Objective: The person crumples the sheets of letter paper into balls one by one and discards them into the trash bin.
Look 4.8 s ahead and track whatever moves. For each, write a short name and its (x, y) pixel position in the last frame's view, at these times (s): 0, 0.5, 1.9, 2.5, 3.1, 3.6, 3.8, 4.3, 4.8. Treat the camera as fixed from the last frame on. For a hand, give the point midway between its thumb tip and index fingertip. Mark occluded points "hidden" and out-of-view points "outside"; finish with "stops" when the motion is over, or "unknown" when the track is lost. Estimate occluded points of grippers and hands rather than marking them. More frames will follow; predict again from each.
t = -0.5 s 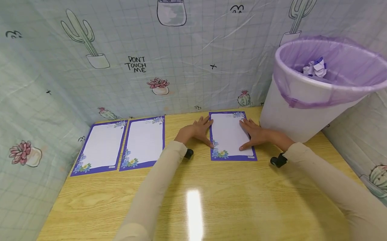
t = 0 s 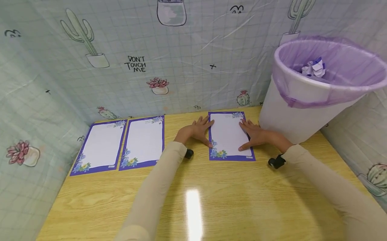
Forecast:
purple-bordered letter paper: (230, 135) (230, 135) (226, 127) (225, 121) (224, 119) (222, 122) (220, 122) (217, 125) (215, 121)
left hand: (212, 133) (213, 133) (208, 121) (208, 117) (212, 119) (212, 123) (212, 122) (204, 120) (206, 121)
right hand: (239, 135) (238, 136) (233, 123) (231, 117) (232, 111) (230, 112) (229, 114) (226, 118) (224, 115)

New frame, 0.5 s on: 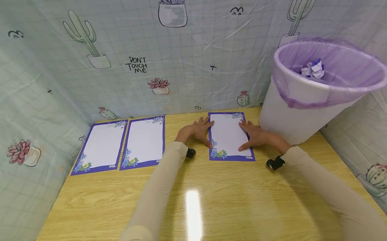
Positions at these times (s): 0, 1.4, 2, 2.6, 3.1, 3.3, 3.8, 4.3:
purple-bordered letter paper: (230, 135) (226, 127) (225, 121) (224, 120) (222, 122) (220, 122) (217, 125) (216, 121)
left hand: (213, 134) (208, 121) (209, 117) (212, 119) (212, 124) (212, 122) (205, 120) (206, 121)
right hand: (238, 136) (233, 123) (231, 117) (232, 111) (230, 113) (229, 115) (227, 118) (224, 116)

